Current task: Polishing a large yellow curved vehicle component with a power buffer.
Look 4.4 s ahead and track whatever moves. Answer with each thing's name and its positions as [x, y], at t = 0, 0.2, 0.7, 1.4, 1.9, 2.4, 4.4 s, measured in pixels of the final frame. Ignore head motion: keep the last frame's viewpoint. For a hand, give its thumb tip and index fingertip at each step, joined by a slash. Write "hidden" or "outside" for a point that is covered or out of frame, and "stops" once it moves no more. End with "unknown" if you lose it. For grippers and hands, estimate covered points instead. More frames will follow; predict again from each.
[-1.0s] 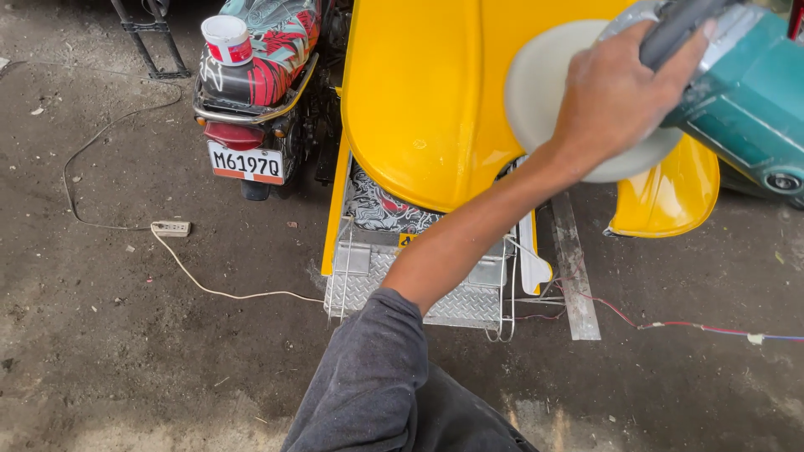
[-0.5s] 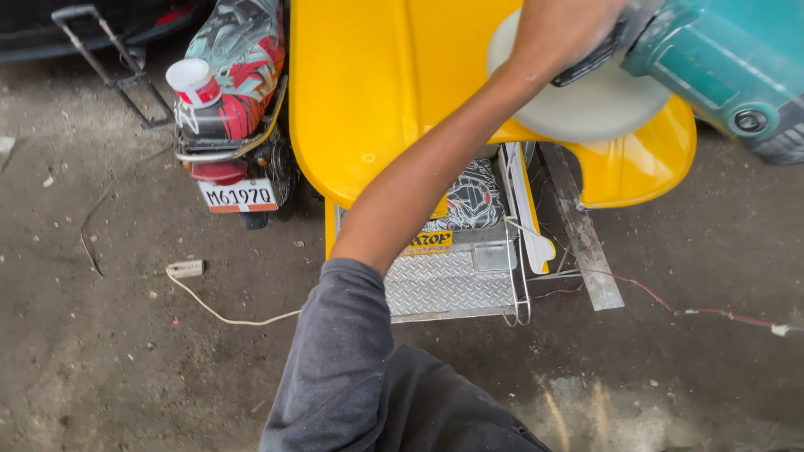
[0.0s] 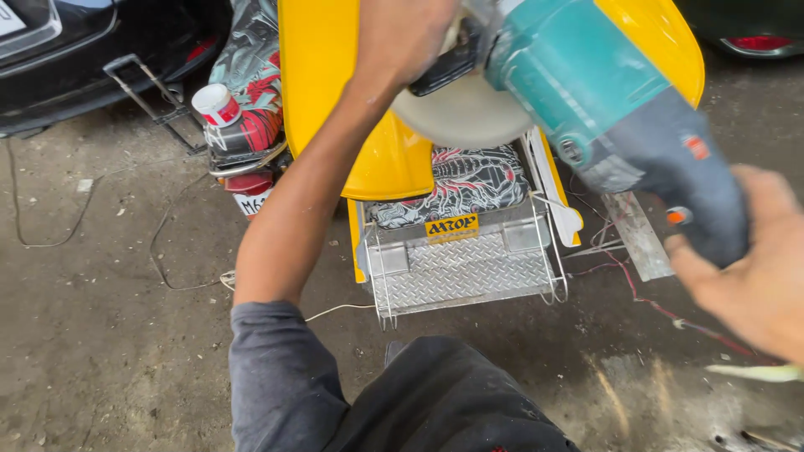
teal and black power buffer with white pad: [572, 85] [491, 109] [322, 182] [351, 173] [268, 206] [231, 261] [381, 26]
left hand: outside/[444, 3] outside [215, 104]/[186, 137] [247, 59]/[224, 80] [117, 123]/[115, 137] [69, 233]/[49, 276] outside
right hand: [660, 231]/[711, 175] [564, 285]/[605, 209] [396, 332]/[388, 301] [383, 344]/[384, 314] [354, 359]/[332, 302] [353, 385]/[330, 356] [488, 149]/[471, 142]

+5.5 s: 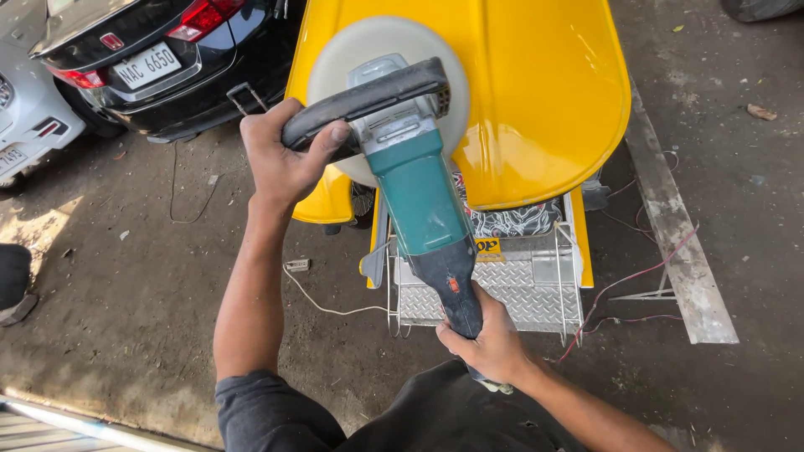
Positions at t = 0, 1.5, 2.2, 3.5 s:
teal and black power buffer with white pad: [412, 186] [379, 129] [570, 77] [597, 128]
left hand: [348, 129]/[309, 140] [314, 50]/[301, 63] outside outside
right hand: [440, 329]/[448, 309] [453, 226]/[454, 248] [687, 186]/[658, 185] [620, 257]/[589, 261]

